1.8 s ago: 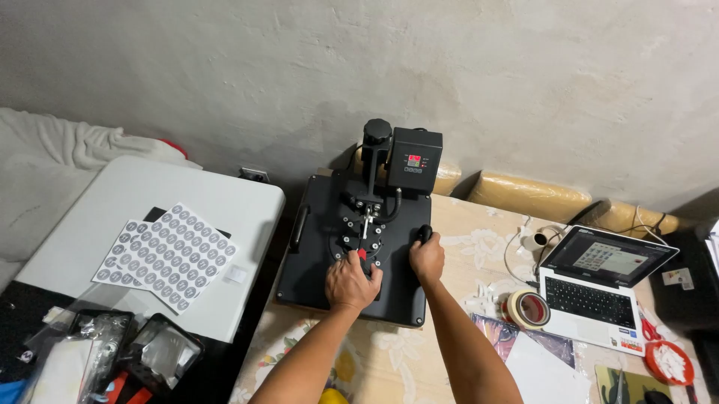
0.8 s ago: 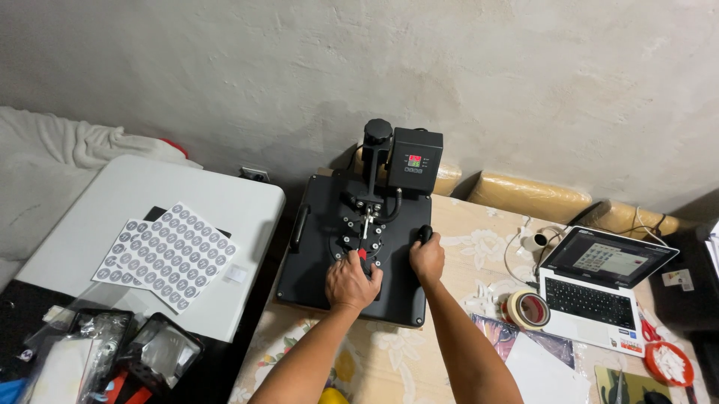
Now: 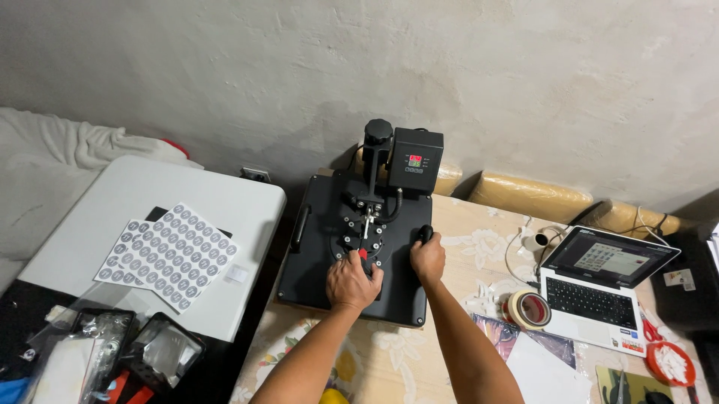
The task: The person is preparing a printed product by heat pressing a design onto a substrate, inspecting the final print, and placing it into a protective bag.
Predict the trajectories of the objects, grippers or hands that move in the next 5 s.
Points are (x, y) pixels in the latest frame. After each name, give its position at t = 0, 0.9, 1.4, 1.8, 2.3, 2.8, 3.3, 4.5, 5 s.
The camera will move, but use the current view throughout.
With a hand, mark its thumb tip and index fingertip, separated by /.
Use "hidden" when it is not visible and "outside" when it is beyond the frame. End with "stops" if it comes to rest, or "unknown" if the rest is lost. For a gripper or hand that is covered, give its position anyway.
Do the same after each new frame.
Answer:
black swing-away heat press: (359, 241) (359, 240) (360, 235) (361, 237) (361, 235) (361, 235) (360, 236) (402, 222) (438, 197)
left hand: (374, 266)/(359, 261) (378, 292)/(369, 265) (370, 252)/(370, 250) (409, 208)/(383, 176) (417, 156)/(384, 131) (384, 106)/(369, 109) (291, 216)/(288, 220) (350, 248)/(350, 262) (443, 240)/(439, 248)
right hand: (422, 242)/(428, 239) (421, 240)/(429, 238) (422, 241)/(428, 236) (423, 241)/(430, 235) (423, 241)/(431, 234) (430, 251)/(437, 247) (419, 327)/(420, 323) outside unknown

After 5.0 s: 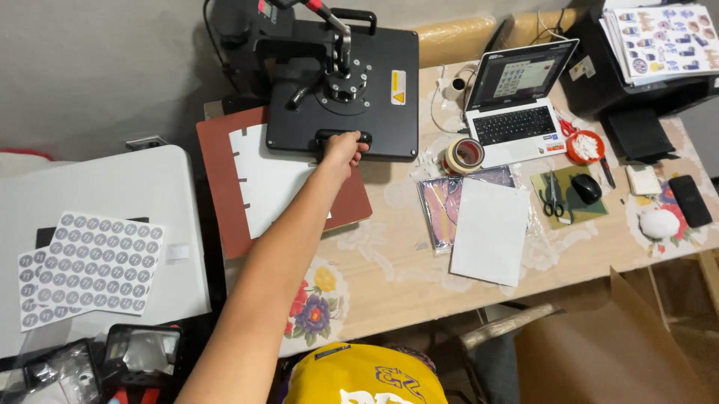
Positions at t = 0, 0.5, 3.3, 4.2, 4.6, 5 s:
black swing-away heat press: (337, 88) (337, 69) (339, 80) stops
white-backed transfer paper: (270, 180) (270, 180) (270, 180) (164, 224) (163, 230) (166, 291)
left hand: (358, 133)/(358, 142) (375, 103)/(376, 108) (284, 314)/(281, 313) (278, 275)/(278, 276) (283, 275)/(284, 277) (294, 284)/(286, 279)

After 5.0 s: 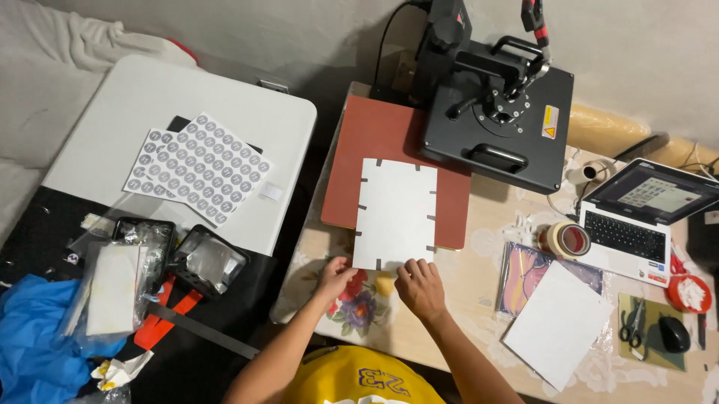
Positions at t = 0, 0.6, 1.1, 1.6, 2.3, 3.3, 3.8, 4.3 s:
Bulbasaur printed panel: hidden hidden hidden hidden hidden (362, 257) (368, 249) (379, 242)
left hand: (357, 269)/(349, 260) (359, 280)/(360, 269) (354, 271)/(358, 263) (355, 270)/(358, 264) (352, 268)/(353, 261) (357, 266)/(359, 264) (351, 266)/(352, 266) (339, 271)/(340, 272)
right hand: (404, 275)/(402, 276) (367, 280)/(373, 273) (359, 274)/(365, 267) (359, 273)/(363, 266) (354, 272)/(360, 266) (372, 260)/(374, 260) (398, 242)/(399, 244) (445, 224)/(443, 229)

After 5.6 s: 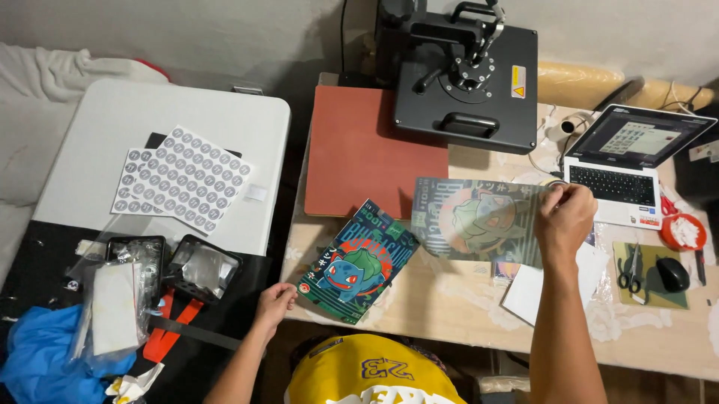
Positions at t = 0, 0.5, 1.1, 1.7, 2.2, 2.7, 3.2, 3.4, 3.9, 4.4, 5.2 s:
white-backed transfer paper: (481, 221) (509, 237) (491, 246) (438, 279) (470, 280) stops
Bulbasaur printed panel: (358, 261) (357, 267) (358, 268) (335, 273) (352, 272) (375, 295) (389, 306) (391, 308) (429, 290) (437, 307) (414, 307)
left hand: (293, 289)/(298, 289) (291, 271)/(287, 263) (342, 243)/(336, 234) (330, 254)/(324, 257) (349, 270)/(348, 266) (371, 287)/(368, 286) (386, 298)/(381, 296) (389, 298)/(384, 298) (434, 283)/(431, 280) (428, 270)/(429, 269) (411, 282)/(412, 272)
right hand: (562, 190)/(560, 195) (578, 235)/(573, 240) (506, 296)/(501, 298) (466, 338)/(460, 336) (429, 285)/(445, 273) (446, 269)/(453, 265) (465, 278)/(476, 272) (479, 271)/(479, 273) (477, 276)/(476, 273) (511, 267)/(509, 268) (440, 344)/(440, 350)

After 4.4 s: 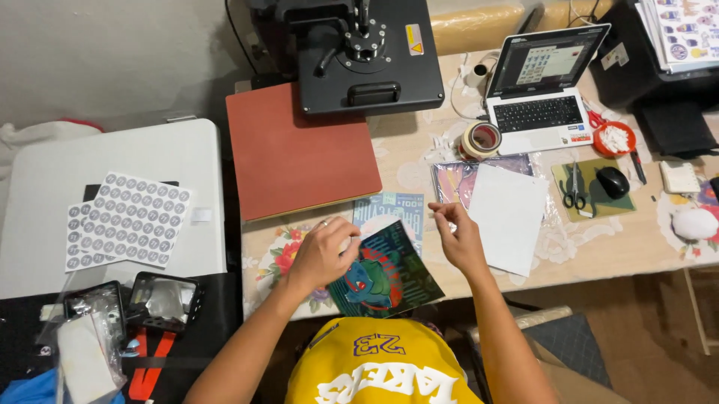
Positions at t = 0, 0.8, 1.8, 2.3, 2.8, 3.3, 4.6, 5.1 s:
Bulbasaur printed panel: (382, 273) (389, 280) (386, 277) (408, 270) (408, 247) (413, 269) (393, 216) (386, 223)
left hand: (357, 240)/(358, 238) (373, 258)/(374, 248) (407, 239)/(414, 235) (388, 236)/(385, 236) (390, 219)/(380, 223) (403, 229)/(391, 235) (356, 200)/(352, 200) (348, 202)/(346, 205)
right hand: (438, 215)/(437, 217) (420, 308)/(422, 314) (424, 286)/(419, 288) (448, 244)/(451, 243) (476, 251)/(455, 258) (423, 242)/(419, 235) (490, 219)/(474, 219) (438, 211)/(431, 219)

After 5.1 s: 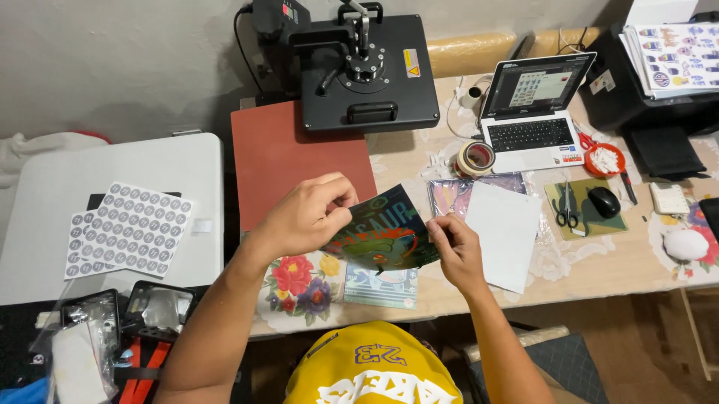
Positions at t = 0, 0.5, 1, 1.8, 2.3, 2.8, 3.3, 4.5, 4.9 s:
Bulbasaur printed panel: (382, 233) (372, 238) (355, 226) (348, 224) (346, 236) (341, 213) (339, 200) (348, 207) (359, 209)
left hand: (345, 211)/(343, 213) (332, 214)/(328, 217) (308, 189)/(306, 198) (312, 164)/(314, 173) (312, 151)/(311, 158) (305, 150)/(306, 156) (297, 134)/(299, 143) (293, 136)/(295, 140) (300, 139)/(303, 143)
right hand: (432, 223)/(425, 230) (439, 226)/(430, 230) (445, 250)/(428, 252) (438, 235)/(430, 238) (422, 254)/(404, 246) (422, 246)/(406, 245) (440, 247)/(429, 241) (431, 240)/(428, 221) (428, 244)/(411, 230)

